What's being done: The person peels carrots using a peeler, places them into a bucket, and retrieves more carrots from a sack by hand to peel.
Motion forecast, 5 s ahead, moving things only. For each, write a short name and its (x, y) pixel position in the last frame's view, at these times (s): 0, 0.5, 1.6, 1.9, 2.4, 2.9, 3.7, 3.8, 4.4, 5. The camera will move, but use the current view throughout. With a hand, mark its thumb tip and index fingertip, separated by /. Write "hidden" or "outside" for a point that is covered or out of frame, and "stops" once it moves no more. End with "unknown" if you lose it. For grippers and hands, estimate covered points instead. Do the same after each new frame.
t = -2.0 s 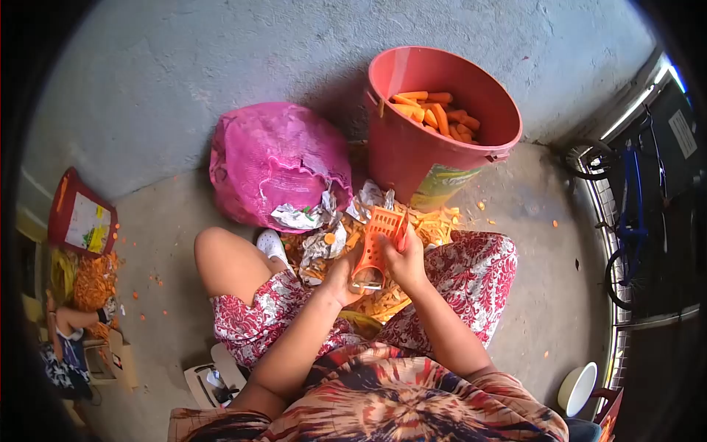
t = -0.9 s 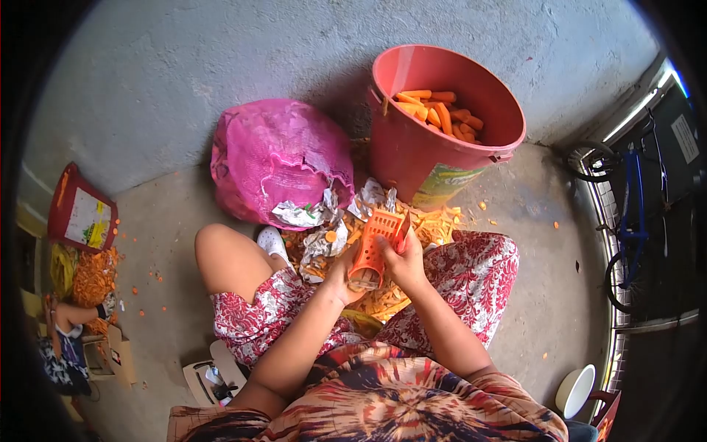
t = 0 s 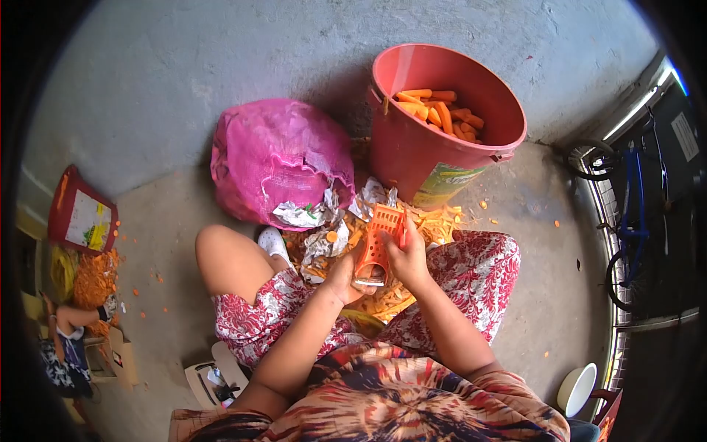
orange plastic peeler: (379, 241) (465, 189) (388, 231) (442, 194) (390, 230) (455, 192) (429, 200) (457, 193) (426, 211) (407, 230)
red-handled knife: (403, 233) (485, 196) (415, 226) (462, 200) (415, 229) (473, 197) (451, 202) (480, 196) (457, 209) (424, 222)
slender carrot: (366, 276) (368, 260) (367, 274) (375, 263) (368, 273) (377, 265) (377, 267) (380, 269) (372, 262) (368, 251)
left hand: (362, 241)/(382, 249) (361, 252)/(374, 271) (363, 247)/(378, 259) (364, 256)/(383, 272) (361, 244)/(386, 258) (368, 256)/(387, 270) (368, 254)/(385, 275) (371, 255)/(387, 277) (385, 265)/(380, 267) (376, 262)/(368, 249)
right hand: (382, 233)/(387, 222) (473, 183)/(477, 182) (392, 229)/(398, 214) (447, 195)/(454, 189) (394, 227)/(401, 213) (464, 187)/(469, 188) (434, 200)/(440, 194) (461, 189)/(468, 187) (433, 204)/(438, 200) (411, 228)/(415, 226)

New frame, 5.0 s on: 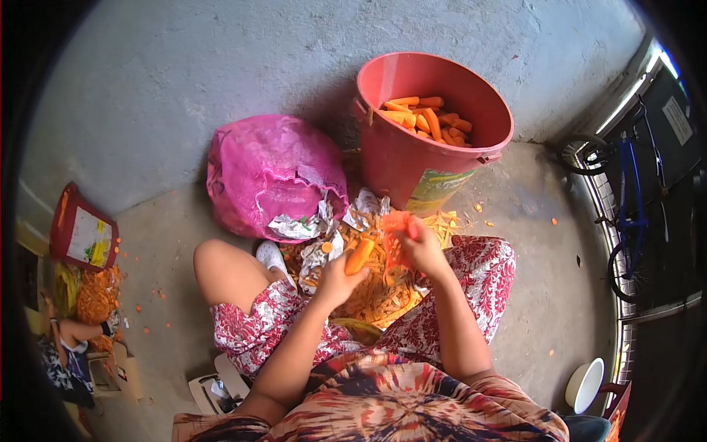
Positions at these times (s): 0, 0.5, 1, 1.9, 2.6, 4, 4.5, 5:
orange plastic peeler: (394, 236) (374, 274) (384, 295) (384, 253) (380, 250) (367, 285) (371, 261) (394, 224)
red-handled knife: (411, 228) (375, 256) (385, 245) (400, 228) (394, 237) (367, 260) (379, 243) (415, 218)
slender carrot: (358, 259) (344, 254) (371, 275) (362, 251) (349, 250) (347, 261) (347, 254) (366, 272)
left hand: (366, 269)/(358, 256) (345, 260)/(341, 251) (376, 284)/(370, 275) (364, 272)/(362, 258) (347, 260)/(338, 235) (348, 269)/(344, 256) (354, 265)/(348, 254) (377, 283)/(370, 282)
right hand: (398, 234)/(402, 232) (376, 271)/(376, 261) (370, 279)/(373, 275) (386, 235)/(381, 235) (384, 245)/(383, 244) (365, 268)/(371, 272) (375, 249)/(381, 250) (407, 216)/(408, 222)

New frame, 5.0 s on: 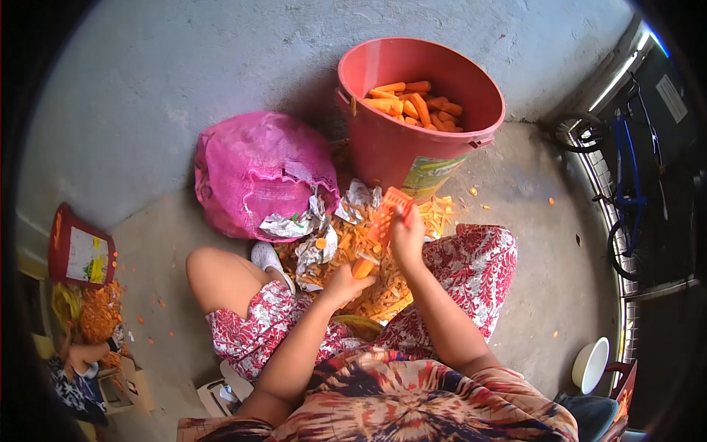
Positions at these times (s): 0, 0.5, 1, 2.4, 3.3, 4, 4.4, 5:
orange plastic peeler: (386, 218) (414, 206) (419, 204) (371, 214) (353, 215) (355, 227) (360, 219) (356, 205)
red-handled knife: (407, 210) (438, 200) (440, 202) (393, 192) (370, 195) (372, 206) (379, 200) (374, 189)
slender carrot: (362, 266) (361, 268) (361, 265) (384, 104) stops
left hand: (372, 279)/(366, 278) (371, 276)/(363, 262) (365, 273)/(358, 264) (254, 150)/(248, 152) (241, 149)/(237, 151) (251, 136)/(249, 132) (244, 124)/(240, 125) (241, 125)/(238, 129)
right hand: (398, 209)/(400, 214) (424, 196)/(419, 198) (431, 196)/(430, 198) (375, 197)/(372, 195) (357, 204)/(355, 204) (358, 213)/(356, 214) (363, 208)/(362, 209) (358, 195)/(358, 197)

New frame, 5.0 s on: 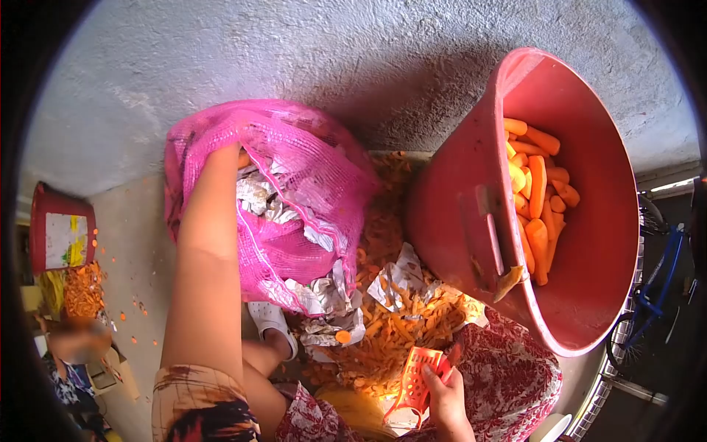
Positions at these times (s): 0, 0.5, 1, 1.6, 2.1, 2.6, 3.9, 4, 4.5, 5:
orange plastic peeler: (416, 383) (417, 419) (460, 423) outside outside outside (378, 435) (379, 436) (389, 441) (394, 420)
red-handled knife: (449, 364) (452, 398) (500, 410) (489, 439) outside outside (398, 420) (398, 421) (405, 428) (397, 433)
thick carrot: hidden hidden (369, 386) outside outside outside outside outside outside (372, 431)
left hand: (240, 115)/(237, 118) (198, 184)/(212, 174) (359, 365)/(381, 369) outside outside outside outside outside outside/(368, 436) (352, 431)/(369, 417)
right hand: (424, 368)/(422, 361) (429, 405)/(424, 393) (486, 411)/(473, 412) outside/(458, 441) outside outside (390, 431)/(388, 424) (391, 432)/(390, 427) (406, 431)/(411, 426) (401, 434)/(413, 427)

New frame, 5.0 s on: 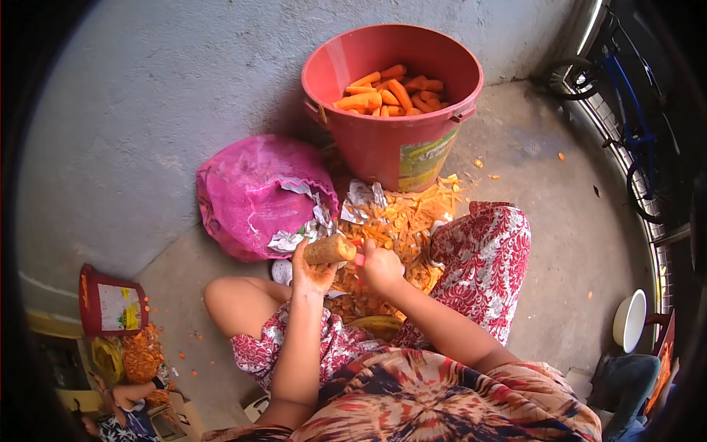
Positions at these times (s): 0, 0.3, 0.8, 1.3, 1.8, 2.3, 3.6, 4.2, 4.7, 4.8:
orange plastic peeler: (365, 266) (369, 263) (379, 248) (367, 236) (362, 247) (388, 208) (379, 228) (373, 231) (356, 256) (357, 257)
red-handled knife: (357, 259) (372, 241) (381, 224) (390, 214) (386, 219) (410, 192) (404, 201) (394, 212) (378, 229) (376, 232)
thick carrot: (329, 251) (338, 276) (313, 254) (352, 270) (357, 281) (365, 282) (357, 276) (364, 287) (355, 286) (357, 289)
left hand: (305, 239)/(322, 237) (323, 257)/(335, 258) (290, 238)/(308, 237) (343, 244)/(361, 245) (350, 249)/(365, 246) (357, 260)/(378, 266) (347, 257)/(368, 262) (354, 261)/(377, 269) (348, 251)/(366, 249) (350, 254)/(366, 251)
right hand: (358, 256)/(369, 252) (370, 246)/(378, 245) (385, 234)/(388, 233) (376, 209)/(368, 214) (370, 220)/(363, 222) (400, 193)/(397, 192) (388, 204)/(382, 208) (385, 213)/(381, 209) (364, 228)/(358, 231) (362, 232)/(361, 237)

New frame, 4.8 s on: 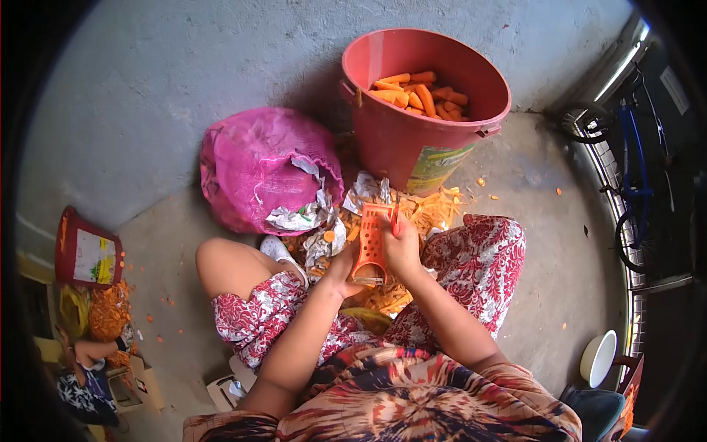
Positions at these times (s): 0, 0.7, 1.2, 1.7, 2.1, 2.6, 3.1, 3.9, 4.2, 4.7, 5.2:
orange plastic peeler: (372, 241) (424, 190) (373, 237) (423, 189) (372, 236) (432, 185) (373, 235) (373, 236) (430, 186) (371, 239) (418, 197)
red-handled knife: (395, 220) (446, 184) (397, 216) (446, 184) (400, 214) (455, 182) (399, 214) (399, 218) (455, 186) (396, 220) (446, 186)
thick carrot: (363, 274) (378, 268) (367, 269) (373, 263) (364, 267) (370, 262) (365, 265) (366, 269) (370, 266) (365, 271) (367, 263)
left hand: (363, 237)/(380, 237) (368, 247)/(387, 255) (361, 232)/(380, 232) (365, 243)/(384, 252) (357, 231)/(375, 230) (360, 241)/(379, 250) (355, 231)/(375, 230) (356, 235)/(374, 236) (365, 243)/(383, 256) (358, 234)/(377, 235) (360, 240)/(380, 248)
right hand: (382, 217)/(379, 222) (440, 176)/(437, 185) (382, 214)/(378, 216) (440, 176)/(434, 184) (383, 212)/(378, 211) (446, 174)/(440, 183) (384, 211)/(379, 216) (386, 215)/(386, 224) (449, 175)/(441, 182) (380, 214)/(380, 221) (435, 181)/(430, 191)

